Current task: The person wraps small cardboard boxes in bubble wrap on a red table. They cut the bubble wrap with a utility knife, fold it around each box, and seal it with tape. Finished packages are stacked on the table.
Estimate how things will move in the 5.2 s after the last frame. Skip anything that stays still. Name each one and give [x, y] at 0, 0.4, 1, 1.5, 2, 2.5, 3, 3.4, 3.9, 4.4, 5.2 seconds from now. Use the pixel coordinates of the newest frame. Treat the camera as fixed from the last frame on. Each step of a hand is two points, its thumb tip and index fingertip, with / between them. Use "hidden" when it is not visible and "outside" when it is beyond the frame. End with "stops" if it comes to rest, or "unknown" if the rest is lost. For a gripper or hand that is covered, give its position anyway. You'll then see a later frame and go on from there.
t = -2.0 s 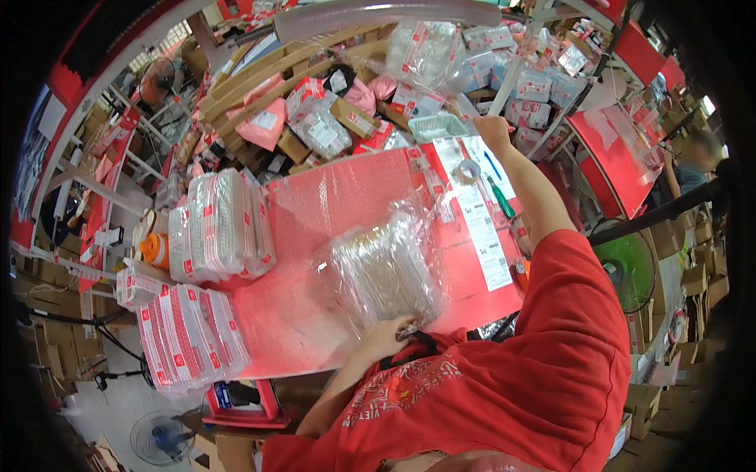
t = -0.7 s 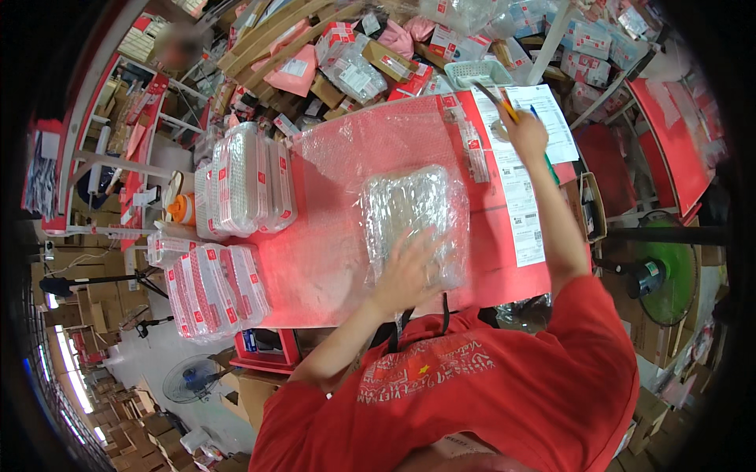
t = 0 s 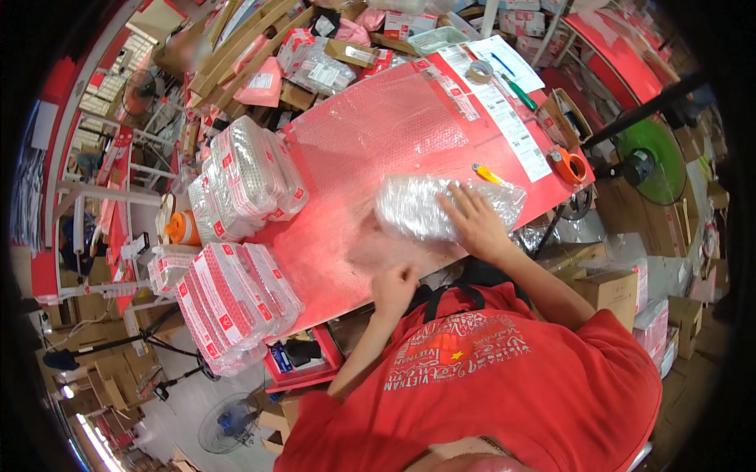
bubble-wrapped cardboard box: [446, 209] [459, 218] [427, 226] [414, 230] [393, 229] [459, 207] [414, 227] [434, 231] [445, 237] [436, 247] [472, 212]
orange tape dispenser: [568, 166] [574, 166] [465, 221] [466, 221] [503, 228] [443, 214] [535, 232] [537, 183] [468, 251] [475, 236] [430, 220]
left hand: [419, 262]/[405, 253] [435, 218]/[416, 182] [411, 209]/[425, 215] [359, 216]/[349, 213] [327, 208]/[339, 205] [329, 199]/[343, 196] [343, 200]/[355, 205] [366, 256]/[360, 243] [407, 260]/[429, 262] [375, 258]/[355, 257] [338, 241]/[356, 235]
right hand: [456, 229]/[444, 192] [547, 161]/[560, 153] [480, 232]/[477, 199] [474, 237]/[468, 212] [507, 241]/[499, 211] [452, 233]/[431, 210] [548, 245]/[521, 232] [535, 190]/[519, 177] [484, 264]/[456, 244] [484, 246]/[466, 227] [442, 241]/[416, 222]

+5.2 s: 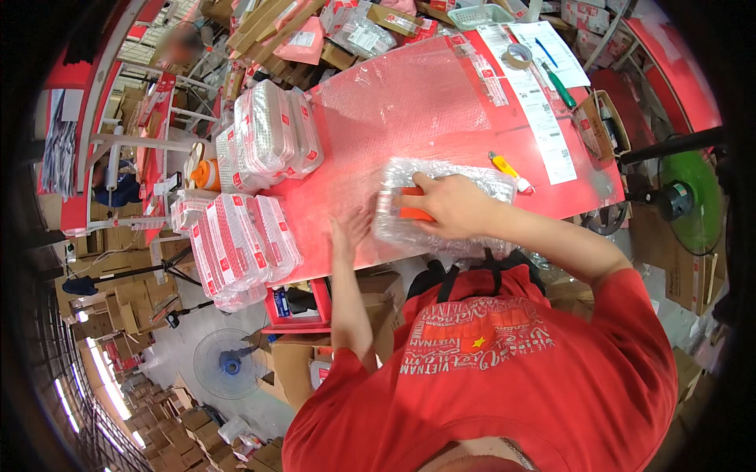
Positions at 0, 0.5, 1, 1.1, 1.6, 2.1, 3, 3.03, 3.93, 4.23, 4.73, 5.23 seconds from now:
bubble-wrapped cardboard box: [443, 206] [446, 211] [432, 205] [432, 205] [421, 209] [355, 154] [369, 90] [374, 91] [311, 223] [340, 228] hidden hidden
orange tape dispenser: [413, 204] [541, 231] [516, 229] [553, 187] [598, 171] stops
bubble-wrapped package with red and white tape: [190, 211] [190, 211] [190, 211] [190, 211] [190, 211] [190, 211] [196, 216] [195, 216] [224, 287] [286, 279] [321, 248] [309, 237]
left hand: [343, 205]/[365, 201] [384, 184]/[386, 197] [362, 184]/[366, 189] [359, 193]/[361, 195] [386, 227]/[351, 222] [213, 247]/[203, 232] [197, 234]/[177, 204] [195, 234]/[175, 206] [231, 359]/[230, 339] [308, 335]/[310, 305] [334, 307]/[329, 313] [313, 304]/[322, 289]
right hand: [425, 227]/[402, 203] [560, 252]/[525, 233] [524, 230]/[510, 209] [556, 196]/[554, 175] [535, 174]/[539, 157] [438, 110]/[418, 104] [423, 106]/[433, 89] [428, 104]/[437, 91] [292, 200]/[289, 182] [302, 195]/[309, 181] [340, 198]/[343, 193] [335, 205]/[336, 196]

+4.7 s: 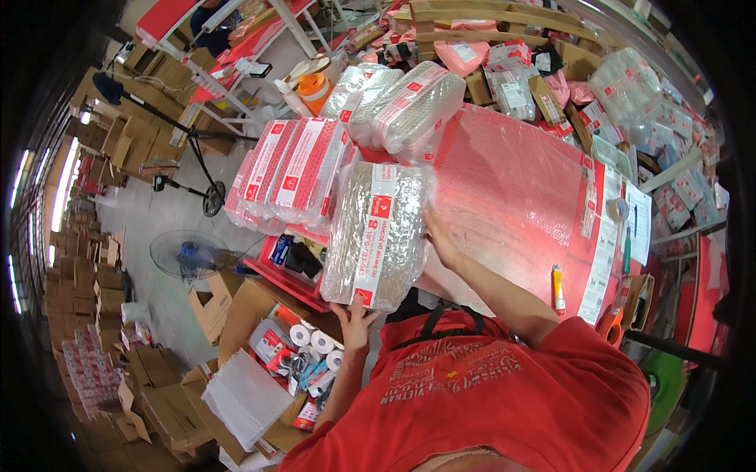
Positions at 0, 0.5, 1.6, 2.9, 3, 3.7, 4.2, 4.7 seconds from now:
bubble-wrapped package with red and white tape: [376, 236] [376, 220] [365, 206] hidden hidden hidden hidden hidden
left hand: [351, 295]/[334, 294] [340, 281]/[347, 270] [351, 267]/[337, 253] [475, 312]/[480, 307] [469, 318]/[476, 314] [458, 404]/[463, 402] [441, 426]/[449, 420] [430, 364]/[435, 352]
right hand: [430, 210]/[426, 206] [426, 214]/[421, 204] [417, 100]/[436, 88] [450, 406]/[453, 410] [430, 409]/[431, 413] [378, 468]/[369, 470] [380, 430]/[373, 428] [433, 465]/[429, 465]

